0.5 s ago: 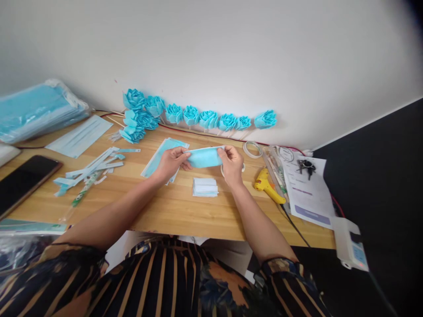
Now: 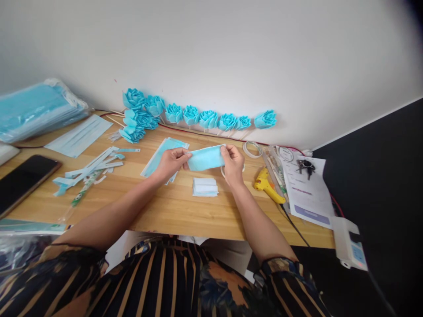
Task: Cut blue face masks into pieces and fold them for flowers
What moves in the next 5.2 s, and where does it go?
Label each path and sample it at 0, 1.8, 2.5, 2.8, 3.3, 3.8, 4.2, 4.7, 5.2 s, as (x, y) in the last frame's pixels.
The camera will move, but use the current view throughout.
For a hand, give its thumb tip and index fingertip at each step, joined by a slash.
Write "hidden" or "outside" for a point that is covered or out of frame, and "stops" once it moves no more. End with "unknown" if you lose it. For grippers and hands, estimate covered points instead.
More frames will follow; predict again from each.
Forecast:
blue face mask piece: (206, 158) (190, 146) (193, 152) (192, 151) (195, 153) (202, 165) (208, 164) (216, 160) (203, 172)
thin blue strip: (206, 185) (208, 184) (210, 184) (210, 177) (216, 159) (195, 153) (197, 159) stops
left hand: (195, 154)/(191, 159) (186, 132)/(181, 145) (190, 133)/(183, 147) (188, 133)/(183, 146) (190, 136)/(183, 149) (205, 151)/(197, 159) (210, 159)/(206, 165) (209, 159)/(198, 165) (209, 161)/(206, 162)
right hand: (221, 147)/(220, 150) (195, 167)/(192, 159) (213, 187)/(211, 185) (217, 180)/(214, 181) (219, 164)/(214, 159) (206, 146)/(208, 151) (215, 150)/(216, 155) (232, 141)/(231, 152) (205, 157)/(206, 149)

